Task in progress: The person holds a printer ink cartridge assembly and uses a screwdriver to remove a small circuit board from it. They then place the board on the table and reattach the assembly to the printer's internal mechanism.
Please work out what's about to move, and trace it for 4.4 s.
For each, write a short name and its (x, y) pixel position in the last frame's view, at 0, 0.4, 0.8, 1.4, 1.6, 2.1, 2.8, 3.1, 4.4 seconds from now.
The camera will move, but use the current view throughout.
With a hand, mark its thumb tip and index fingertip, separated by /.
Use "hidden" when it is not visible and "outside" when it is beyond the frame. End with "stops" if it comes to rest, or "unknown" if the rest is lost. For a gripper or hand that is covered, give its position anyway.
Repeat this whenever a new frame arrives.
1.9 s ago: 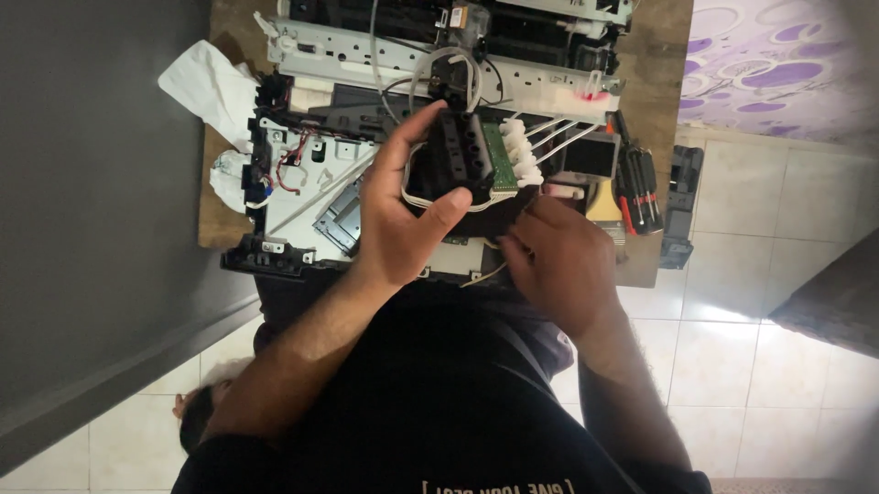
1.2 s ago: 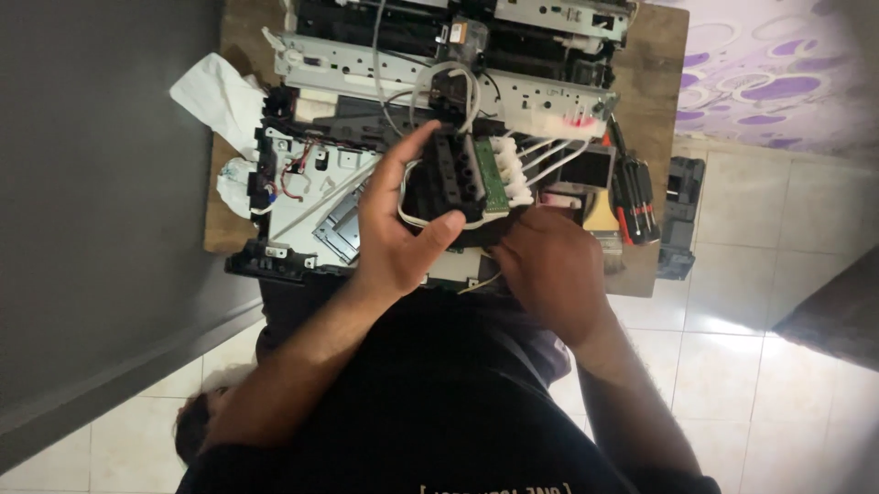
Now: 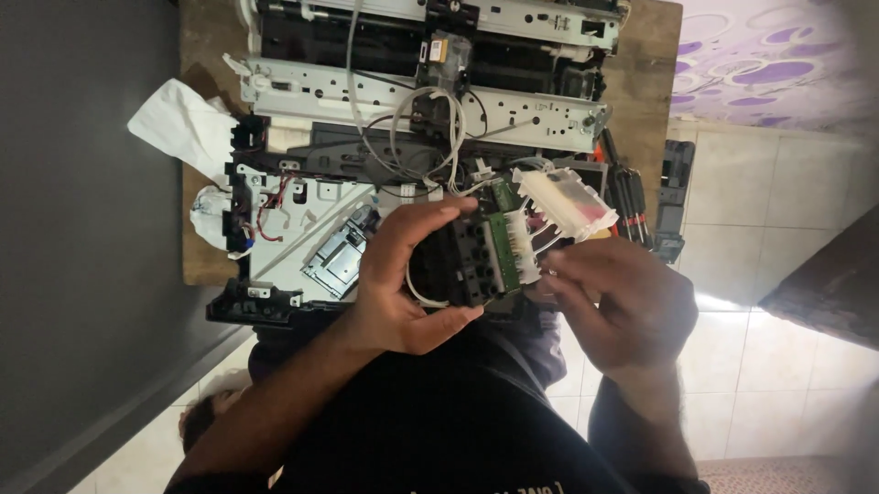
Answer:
left hand: (483, 314)/(450, 207) (484, 316)/(452, 211) (489, 316)/(460, 213) (487, 319)/(462, 218) stops
right hand: (546, 273)/(552, 260) (517, 272)/(523, 266) (517, 264)/(510, 258) (514, 269)/(514, 255) (517, 282)/(509, 264) (516, 275)/(507, 261) (520, 274)/(515, 260) (527, 277)/(524, 264) (516, 276)/(519, 261)

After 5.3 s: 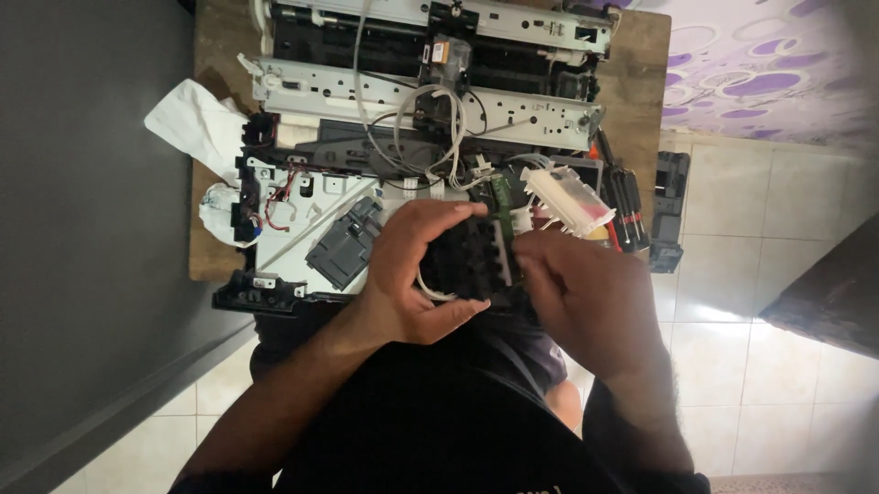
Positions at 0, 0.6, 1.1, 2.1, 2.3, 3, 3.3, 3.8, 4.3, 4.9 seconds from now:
black and red multi-bit screwdriver: (626, 209) (626, 209) (626, 209) (626, 209) (626, 209) (715, 211) (698, 254) (722, 322) (691, 310) (676, 294)
right hand: (518, 259)/(513, 251) (522, 260)/(518, 250) (519, 252)/(513, 243) (589, 276)/(598, 270) (658, 191)/(694, 164) (736, 195)/(713, 161) (732, 231)/(699, 186) (725, 343)/(708, 247) (701, 343)/(627, 275) (680, 337)/(608, 278)

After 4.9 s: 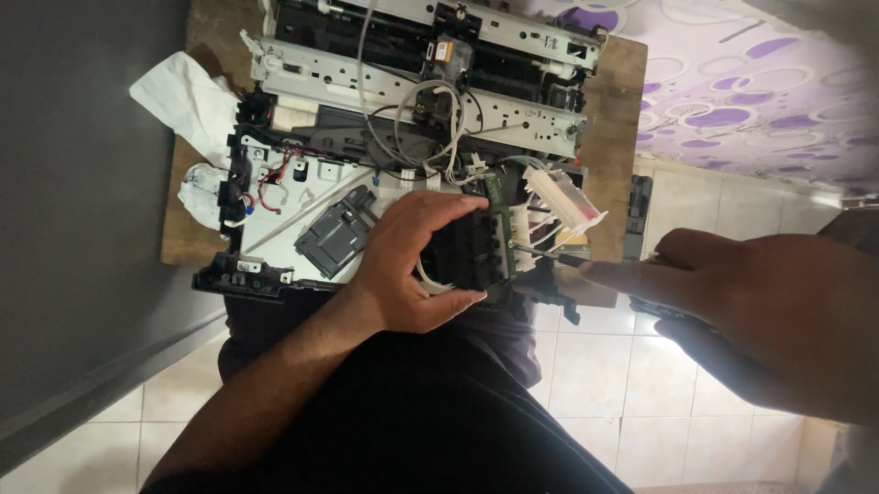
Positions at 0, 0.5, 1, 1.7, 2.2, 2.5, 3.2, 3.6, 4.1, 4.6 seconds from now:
black and red multi-bit screwdriver: (659, 285) (660, 283) (653, 269) (648, 251) (655, 250) (649, 253) (646, 244) (644, 255) (639, 266) (634, 258)
right hand: (662, 326)/(599, 269) (661, 303)/(590, 261) (683, 277)/(682, 264) (633, 259)/(703, 251) (652, 268)/(708, 244) (686, 279)/(689, 225) (631, 266)/(695, 240) (658, 261)/(701, 245) (698, 247)/(658, 247) (645, 263)/(680, 258)

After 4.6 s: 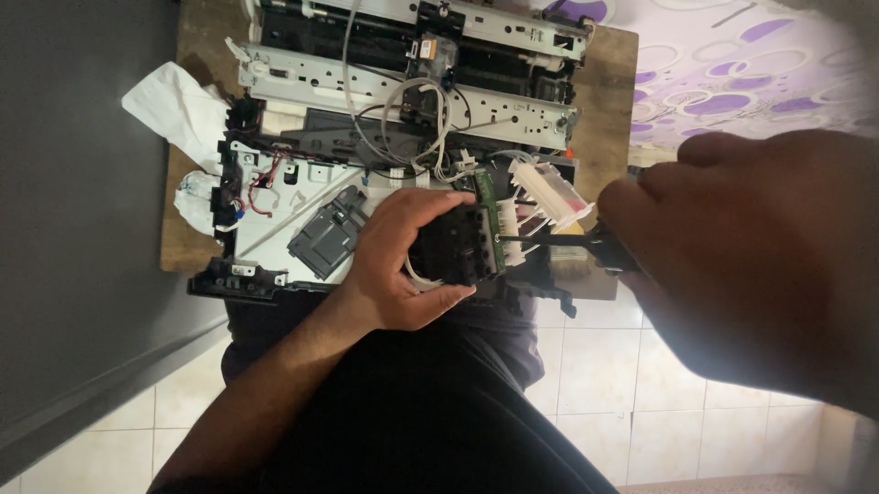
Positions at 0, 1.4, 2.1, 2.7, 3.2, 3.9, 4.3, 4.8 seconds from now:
black ink cartridge assembly: (461, 242) (465, 244) (486, 238) (491, 213) (507, 218) (589, 265) (588, 264) (581, 265)
black and red multi-bit screwdriver: (619, 248) (644, 269) (608, 224) (605, 230) (626, 199) stops
left hand: (470, 284)/(459, 200) (473, 285)/(460, 203) (490, 296)/(466, 192) (498, 264)/(469, 157) (512, 264)/(480, 156) (535, 258)/(546, 224) (528, 240)/(532, 241) (529, 259)/(547, 205)
right hand: (635, 254)/(670, 247) (654, 298)/(641, 258) (590, 228)/(621, 203) (615, 210)/(654, 189) (462, 290)/(607, 228) (578, 244)/(618, 199) (559, 228)/(610, 183) (548, 232)/(610, 190)

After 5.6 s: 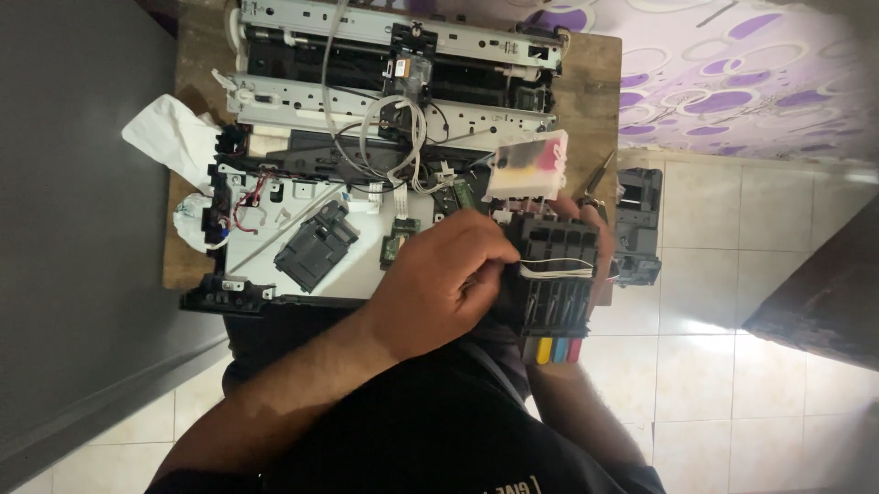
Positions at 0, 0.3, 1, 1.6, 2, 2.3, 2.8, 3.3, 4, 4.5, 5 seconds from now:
black ink cartridge assembly: (551, 276) (547, 280) (554, 281) (530, 279) (526, 283) (525, 280) (524, 283) (534, 295) (531, 299) (522, 296) (504, 284)
left hand: (503, 251)/(520, 253) (506, 262)/(512, 257) (505, 276)/(522, 261) (514, 363)/(504, 247) (482, 291)/(489, 252) (472, 283)/(493, 256) (483, 284)/(486, 254) (469, 275)/(485, 261) (476, 255)/(480, 263) (468, 261)/(471, 271) (448, 278)/(468, 245)
right hand: (519, 263)/(594, 221) (517, 253)/(598, 214) (509, 262)/(597, 226) (569, 255)/(588, 206) (549, 276)/(596, 220) (549, 273)/(607, 217) (546, 285)/(597, 222) (538, 285)/(584, 222) (521, 283)/(571, 240) (523, 291)/(549, 263) (513, 297)/(550, 281)

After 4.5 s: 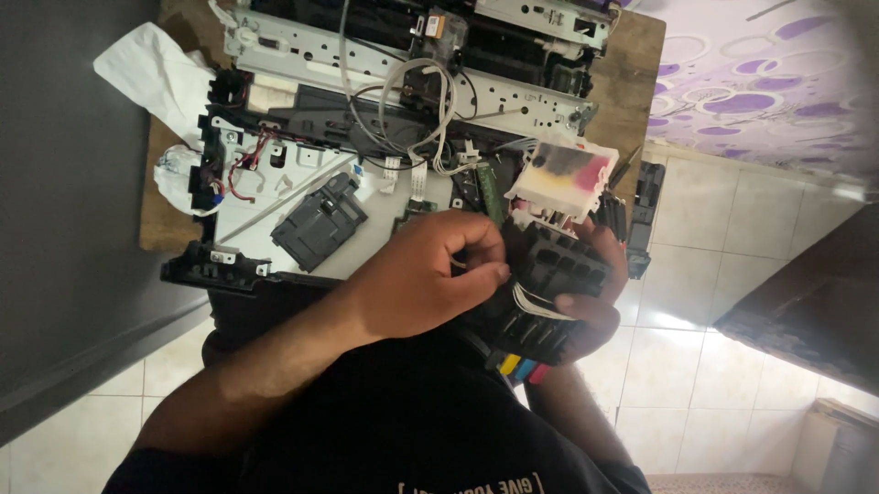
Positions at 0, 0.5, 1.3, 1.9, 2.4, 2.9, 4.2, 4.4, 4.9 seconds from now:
black ink cartridge assembly: (544, 299) (538, 292) (553, 292) (559, 290) (553, 289) (535, 270) (479, 256) (490, 272) (586, 256)
left hand: (501, 263)/(501, 273) (483, 284)/(503, 245) (509, 287)/(498, 278) (484, 274)/(496, 273) (465, 303)/(496, 250) (502, 285)/(498, 214) (485, 278)/(466, 221) (487, 306)/(476, 239) (498, 340)/(490, 220)
right hand: (544, 294)/(579, 268) (544, 306)/(593, 297) (570, 291)/(617, 234) (561, 293)/(587, 283) (531, 287)/(553, 282) (528, 348)/(597, 249) (468, 343)/(617, 213) (463, 330)/(602, 229) (508, 345)/(579, 202)

